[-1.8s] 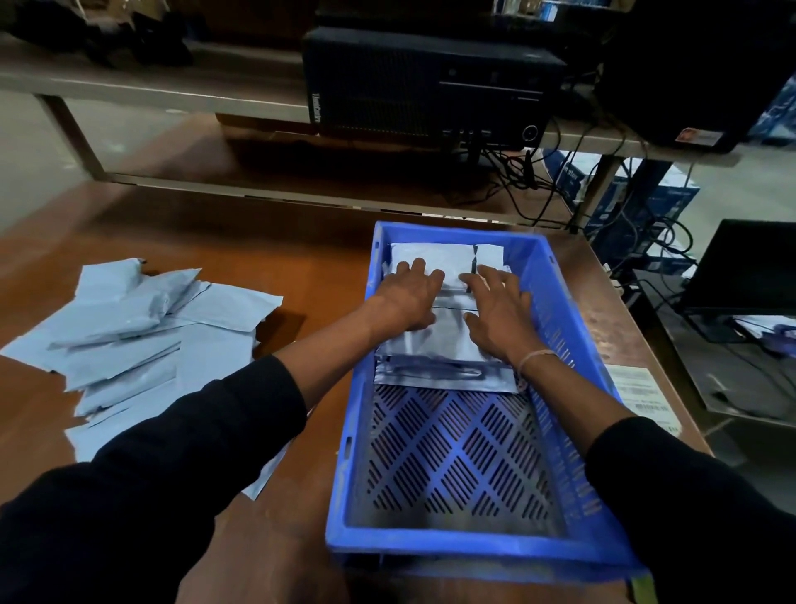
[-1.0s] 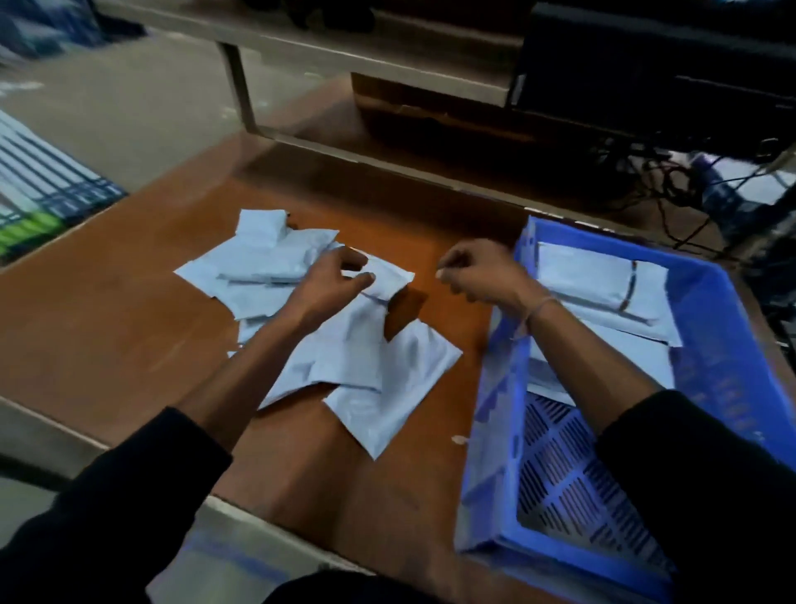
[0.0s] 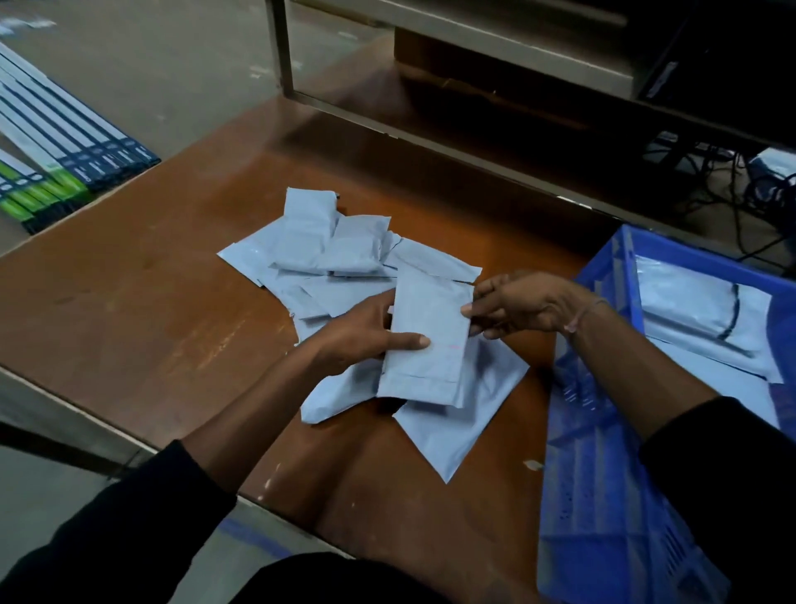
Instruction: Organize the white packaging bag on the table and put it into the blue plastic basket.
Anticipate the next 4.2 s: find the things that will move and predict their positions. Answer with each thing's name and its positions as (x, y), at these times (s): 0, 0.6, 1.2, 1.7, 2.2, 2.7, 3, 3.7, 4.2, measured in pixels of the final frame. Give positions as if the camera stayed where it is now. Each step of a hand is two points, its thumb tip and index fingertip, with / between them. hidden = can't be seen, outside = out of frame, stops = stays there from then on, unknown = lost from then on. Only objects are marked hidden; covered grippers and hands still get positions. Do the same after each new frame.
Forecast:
white packaging bag: (427, 336) (354, 298) (404, 313) (445, 292) (481, 315) (504, 326) (563, 291) (639, 295) hidden
white packaging bag with folded flap: (433, 260) (412, 260) (511, 259) (506, 314) (569, 306) (568, 323) (593, 329) (732, 331) (780, 401)
left hand: (432, 342)/(429, 301) (362, 315)/(339, 245) (394, 310)/(384, 265) (419, 253)/(438, 263) (468, 272)/(462, 259) (518, 270)/(509, 257) (589, 290)/(563, 262) outside outside
right hand: (464, 315)/(460, 315) (407, 251)/(422, 239) (512, 241)/(512, 236) (525, 306)/(523, 284) (588, 285)/(592, 283) (577, 301)/(595, 283) (611, 299)/(614, 283) outside outside

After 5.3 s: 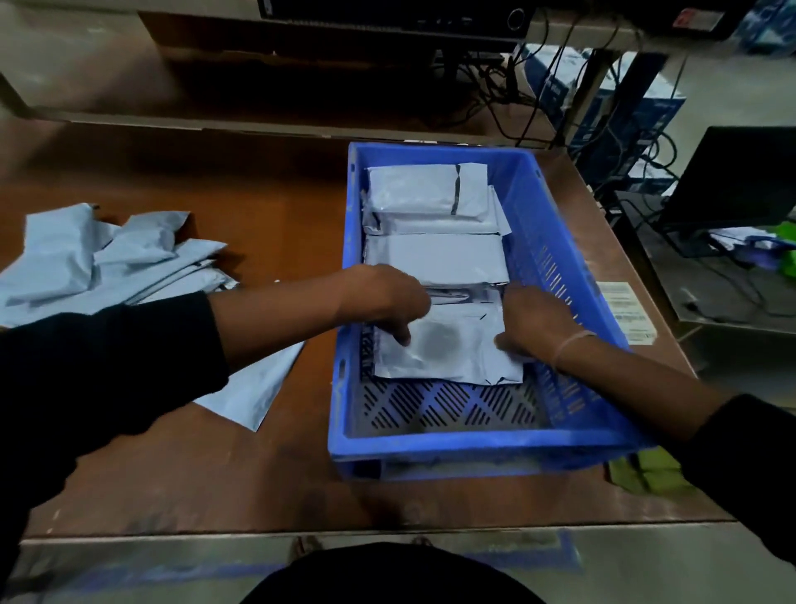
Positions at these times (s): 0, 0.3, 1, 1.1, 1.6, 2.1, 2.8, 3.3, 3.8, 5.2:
white packaging bag with folded flap: (444, 344) (446, 347) (433, 357) stops
flat white packaging bag: (139, 283) (139, 283) (139, 283) (139, 283) (139, 283) (177, 277) (193, 273) (153, 263) (177, 171) hidden
white packaging bag with black stripe: (184, 286) (184, 286) (184, 286) (184, 286) (184, 286) (184, 286) (75, 346) (128, 285) (79, 271) (443, 333)
left hand: (406, 340)/(405, 312) (407, 380)/(432, 344) (417, 306)/(430, 264) (369, 283)/(379, 245) (148, 289)/(157, 278) (69, 303)/(80, 286) (100, 253)/(101, 246) (93, 251)/(95, 238) (89, 229)/(139, 241) (392, 273)/(402, 277)
right hand: (506, 333)/(516, 300) (512, 383)/(462, 333) (473, 329)/(437, 294) (445, 301)/(414, 278) (227, 304)/(240, 288) (165, 248)/(202, 265) (205, 244)/(202, 237) (188, 210)/(203, 206) (179, 200)/(185, 187) (502, 322)/(519, 315)

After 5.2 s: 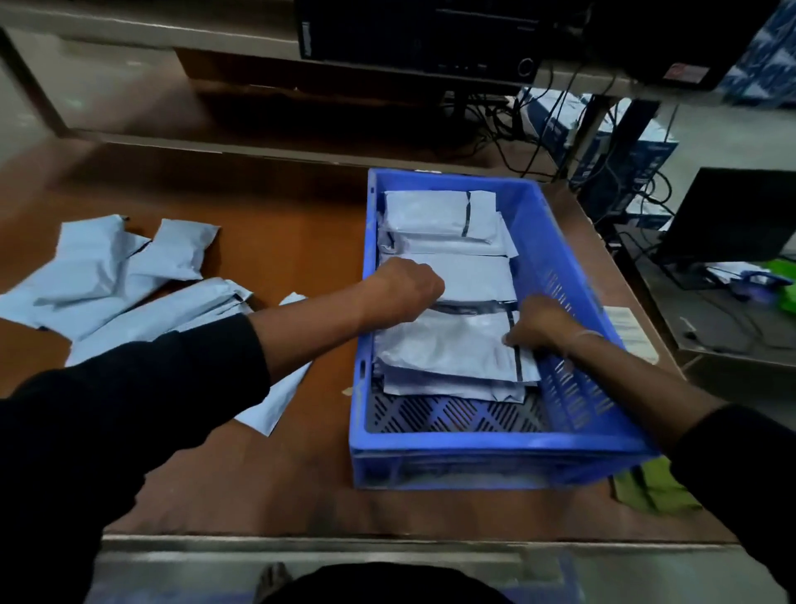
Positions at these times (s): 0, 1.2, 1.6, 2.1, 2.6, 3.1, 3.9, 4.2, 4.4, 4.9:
long white packaging bag: (155, 316) (155, 316) (155, 316) (182, 311) (165, 313) (148, 283) (227, 253) (272, 235) (313, 205) (340, 216)
white packaging bag with black stripe: (211, 318) (211, 318) (181, 324) (147, 332) (138, 330) (156, 313) (268, 268) (319, 260) (362, 251) (444, 261)
left hand: (407, 287)/(415, 291) (417, 300)/(426, 263) (218, 281)/(224, 266) (129, 315)/(136, 297) (136, 306)/(137, 281) (123, 265)/(138, 263) (210, 221)/(241, 233) (298, 251)/(283, 218) (336, 226)/(315, 202) (333, 200)/(325, 184)
right hand: (510, 338)/(526, 332) (465, 310)/(444, 279) (290, 269)/(280, 249) (191, 276)/(210, 289) (185, 282)/(191, 277) (180, 237)/(188, 232) (302, 193)/(306, 183) (357, 201)/(362, 183) (410, 208)/(416, 187) (484, 258)/(510, 241)

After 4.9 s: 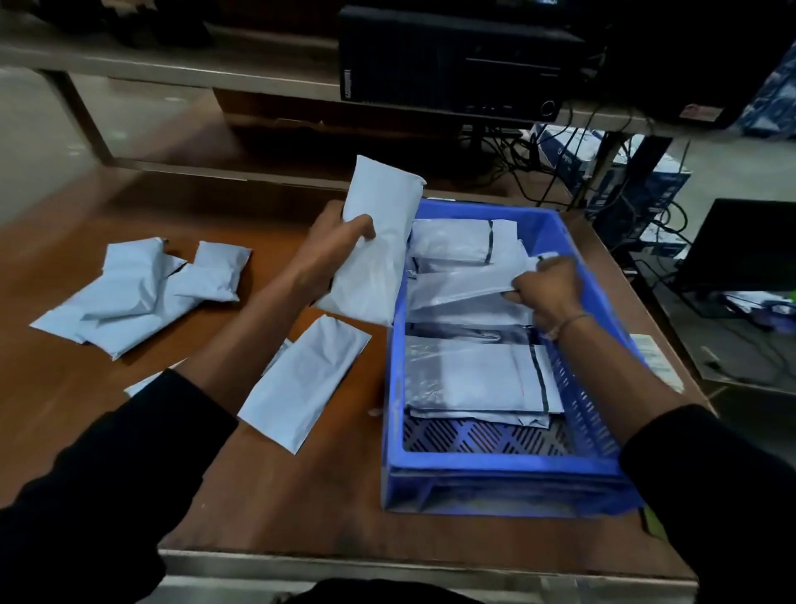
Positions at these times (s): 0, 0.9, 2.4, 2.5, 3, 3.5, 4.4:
long white packaging bag: (374, 243) (462, 282) (482, 360) stops
padded white packaging bag: (198, 390) (198, 390) (198, 390) (198, 390) (198, 390) (187, 393) (156, 332)
flat white packaging bag: hidden hidden (216, 360) (216, 360) (216, 360) (200, 365) (180, 372)
left hand: (371, 228)/(361, 213) (469, 263)/(467, 239) (470, 340)/(476, 311) (440, 316)/(444, 290) (243, 336)/(242, 318) (218, 373)/(209, 350) (148, 299)/(157, 297)
right hand: (510, 284)/(535, 268) (553, 271)/(572, 219) (504, 355)/(487, 311) (477, 331)/(465, 295) (281, 334)/(296, 312) (214, 371)/(243, 346) (226, 348)/(258, 332)

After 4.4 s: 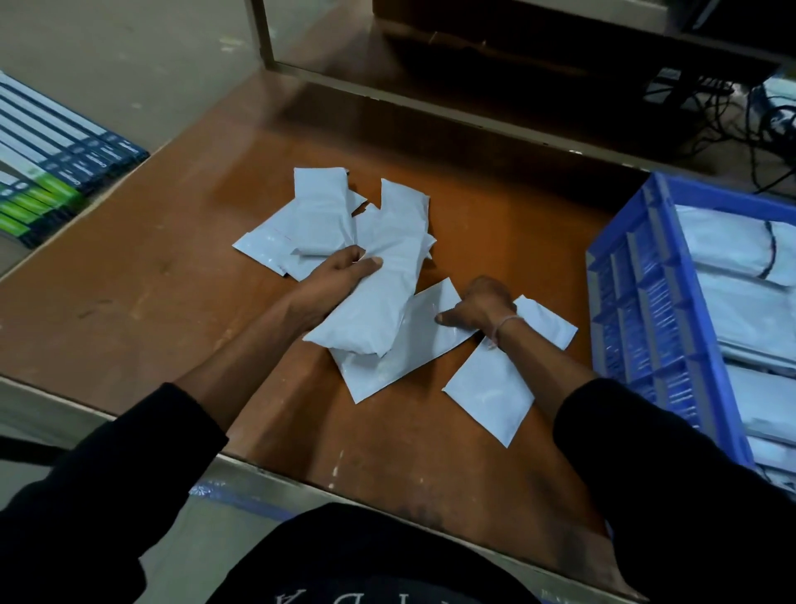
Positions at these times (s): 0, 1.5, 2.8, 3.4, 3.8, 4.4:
padded white packaging bag: (377, 286) (650, 235) outside outside outside outside
flat white packaging bag: (408, 339) (671, 308) outside (738, 314) outside outside
left hand: (379, 251)/(370, 245) (656, 257)/(637, 236) outside outside outside (782, 370)/(771, 327)
right hand: (431, 314)/(460, 302) (717, 241)/(736, 224) outside (792, 352)/(770, 320) outside outside

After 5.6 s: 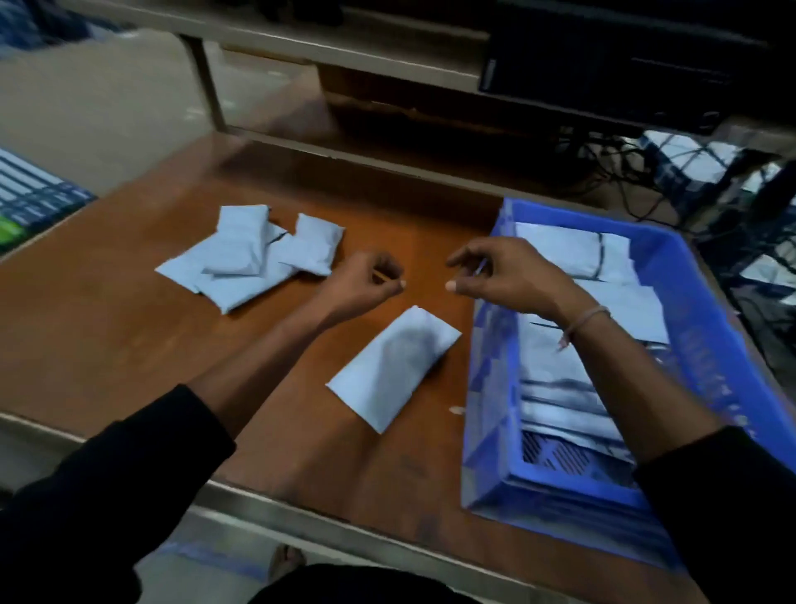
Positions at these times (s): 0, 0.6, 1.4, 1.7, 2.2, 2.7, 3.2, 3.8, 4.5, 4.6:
small puffy white packaging bag: (312, 244) (308, 241) (250, 227) (205, 243) (217, 242) (302, 237) (412, 211) (514, 280) (518, 232) (530, 239)
long padded white packaging bag: (251, 281) (251, 281) (251, 281) (260, 281) (280, 275) (337, 244) (443, 252) (581, 251) (561, 285) (567, 288)
left hand: (403, 284)/(399, 277) (254, 265)/(256, 262) (242, 208)/(238, 211) (195, 224)/(197, 222) (206, 225)/(204, 219) (290, 212)/(293, 213) (432, 237)/(420, 212) (561, 212)/(540, 252) (520, 219)/(517, 218) (536, 225)/(529, 221)
right hand: (447, 287)/(449, 268) (301, 245)/(329, 248) (273, 237)/(273, 234) (260, 249)/(304, 243) (296, 251)/(323, 236) (364, 205)/(370, 191) (477, 211)/(506, 199) (647, 255)/(635, 238) (599, 322)/(580, 290) (610, 311)/(593, 283)

